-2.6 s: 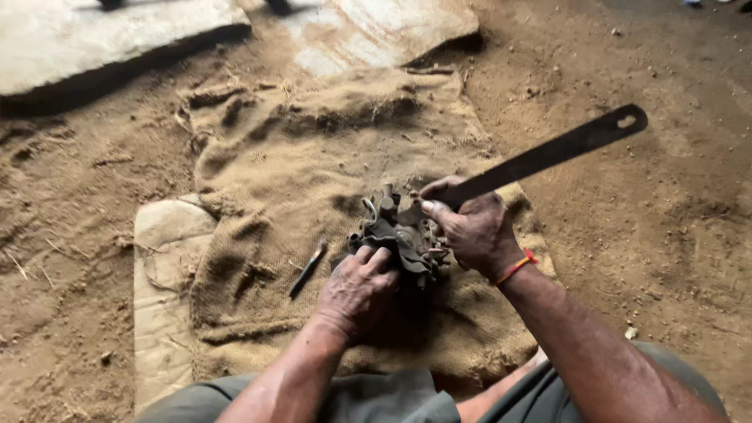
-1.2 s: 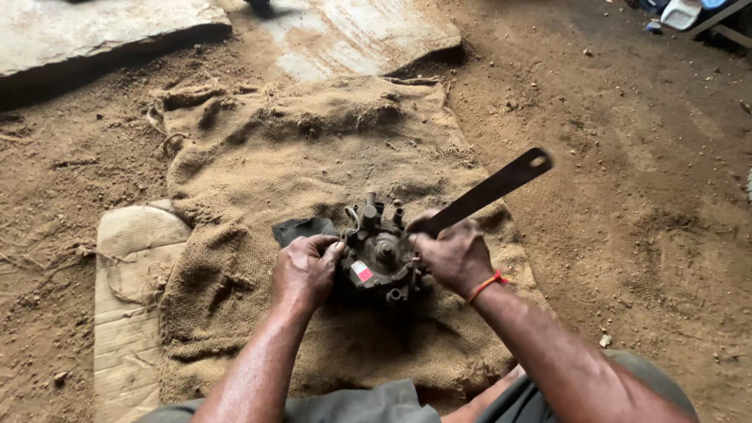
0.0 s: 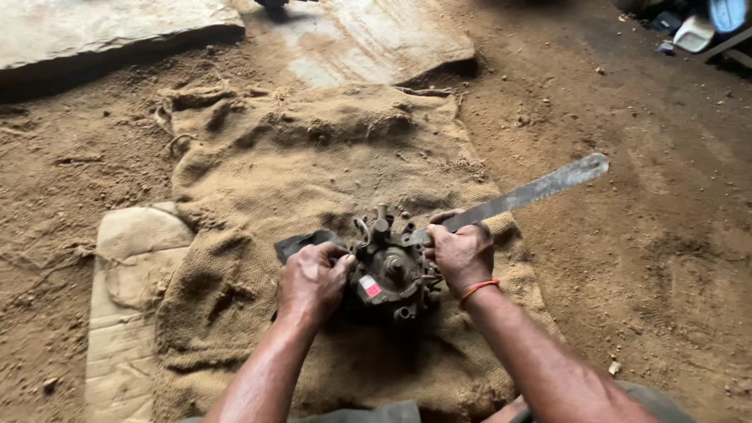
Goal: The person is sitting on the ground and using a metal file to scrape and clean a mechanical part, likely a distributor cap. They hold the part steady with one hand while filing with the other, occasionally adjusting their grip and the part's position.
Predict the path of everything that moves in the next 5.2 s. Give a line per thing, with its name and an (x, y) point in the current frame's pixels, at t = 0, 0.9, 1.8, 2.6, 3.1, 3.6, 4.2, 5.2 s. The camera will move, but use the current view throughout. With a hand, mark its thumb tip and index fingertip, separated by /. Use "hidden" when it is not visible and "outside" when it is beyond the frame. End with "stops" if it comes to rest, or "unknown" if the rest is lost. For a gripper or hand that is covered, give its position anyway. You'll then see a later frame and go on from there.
long flat metal hacksaw blade: (511, 200) (510, 203) (523, 204) (511, 202) (538, 204) (510, 234) (494, 250) (512, 237)
right hand: (433, 228)/(430, 236) (433, 224)/(430, 240) (436, 225)/(431, 228) (429, 226)/(428, 237) (445, 235)/(437, 225) (431, 249)/(429, 239) stops

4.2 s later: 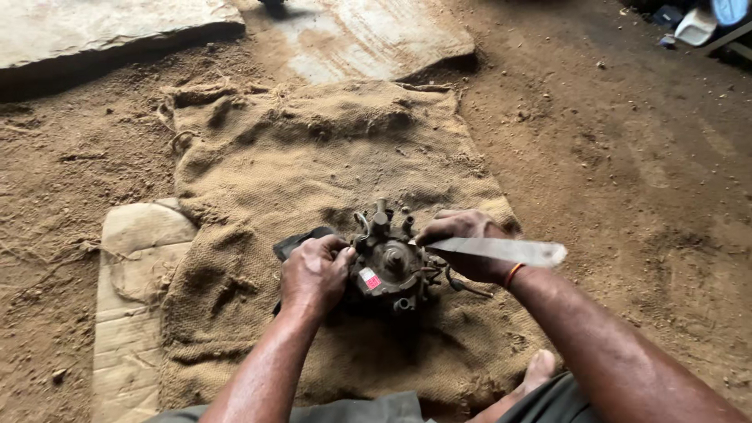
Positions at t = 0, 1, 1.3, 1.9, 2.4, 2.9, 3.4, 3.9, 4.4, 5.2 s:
long flat metal hacksaw blade: (493, 248) (511, 235) (467, 220) (489, 194) (487, 192) (480, 193) (476, 190) (479, 194) (471, 178) (486, 183)
right hand: (434, 242)/(425, 247) (431, 246)/(425, 241) (432, 250)/(426, 244) (437, 250)/(435, 243) (432, 251)/(432, 244) (437, 247)/(435, 242) (429, 251)/(430, 241) (426, 246)/(423, 241) (435, 239)/(446, 252) (425, 247)/(429, 241)

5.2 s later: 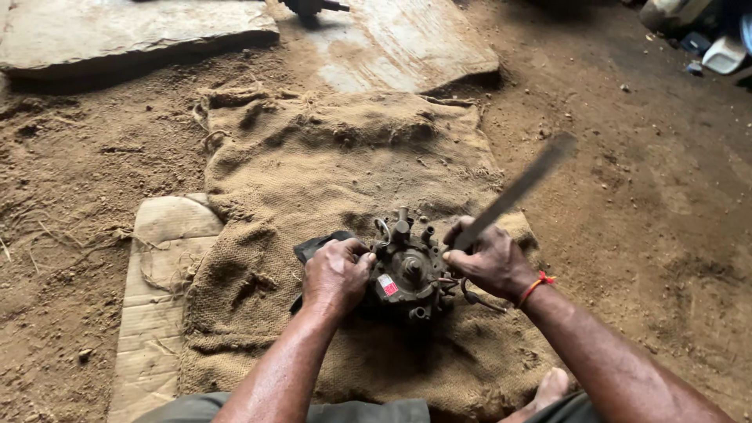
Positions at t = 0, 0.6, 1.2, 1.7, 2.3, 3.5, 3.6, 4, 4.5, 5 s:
long flat metal hacksaw blade: (510, 196) (504, 198) (504, 197) (513, 246) (486, 296) (508, 253) (491, 259) (497, 250) (495, 233) (489, 226)
right hand: (445, 256)/(449, 250) (438, 260)/(453, 257) (436, 259)/(451, 254) (444, 263)/(449, 259) (441, 262)/(438, 258) (422, 248)/(417, 242) (419, 246)/(414, 236) (415, 244)/(411, 236) (417, 240)/(411, 237) (413, 237)/(408, 236)

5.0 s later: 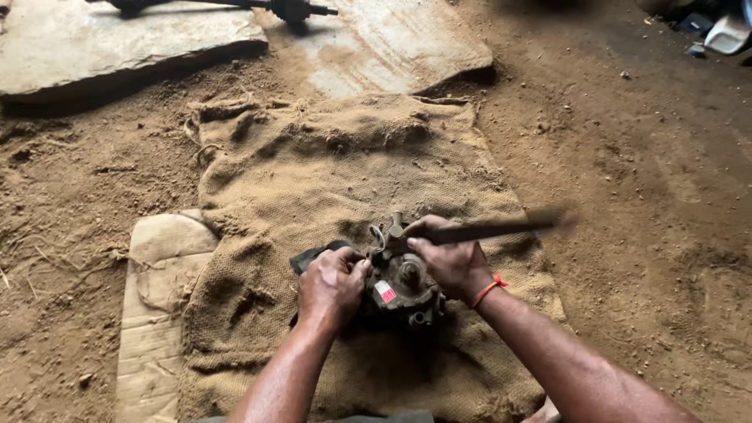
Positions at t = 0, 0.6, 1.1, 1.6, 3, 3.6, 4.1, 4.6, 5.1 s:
long flat metal hacksaw blade: (482, 230) (486, 228) (475, 252) (470, 290) (476, 256) (478, 254) (476, 292) (482, 311) (480, 236)
right hand: (407, 245)/(401, 244) (406, 253)/(399, 250) (400, 266)/(391, 262) (392, 269)/(388, 266) (393, 276)/(389, 272) (393, 275)/(386, 272) (392, 299)/(382, 293) (393, 302)/(384, 292) (411, 296)/(411, 289)

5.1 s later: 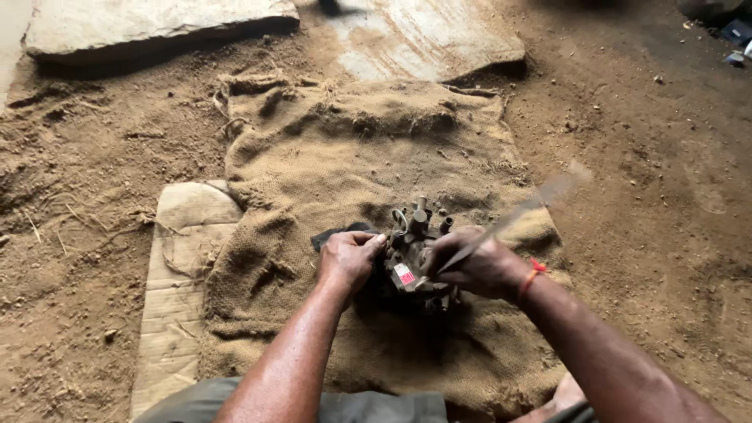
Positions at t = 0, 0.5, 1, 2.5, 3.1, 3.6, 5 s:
long flat metal hacksaw blade: (505, 222) (523, 241) (526, 253) (521, 222) (515, 241) (526, 231) (481, 251)
right hand: (429, 277)/(430, 270) (421, 293)/(421, 280) (419, 275)/(414, 265) (434, 255)/(438, 253) (429, 260)/(428, 250) (429, 257)/(425, 252) (407, 258)/(405, 252)

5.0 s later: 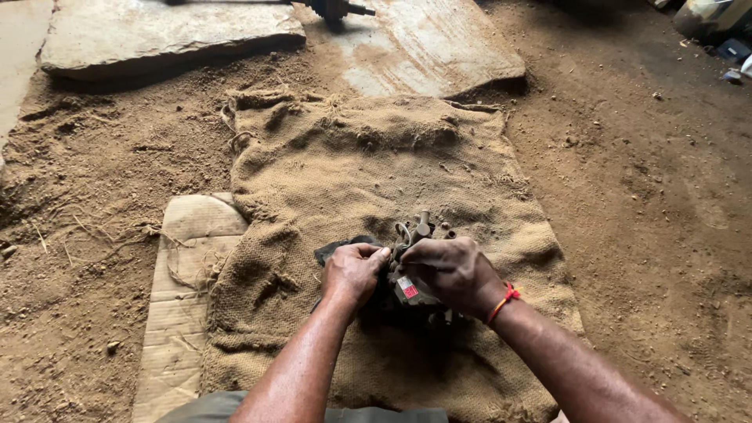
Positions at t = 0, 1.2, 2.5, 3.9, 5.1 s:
long flat metal hacksaw blade: (482, 263) (476, 207) (482, 315) (520, 226) (514, 192)
right hand: (408, 270)/(406, 264) (409, 260)/(406, 256) (423, 287)/(415, 274) (431, 260)/(432, 255) (444, 248)/(442, 251)

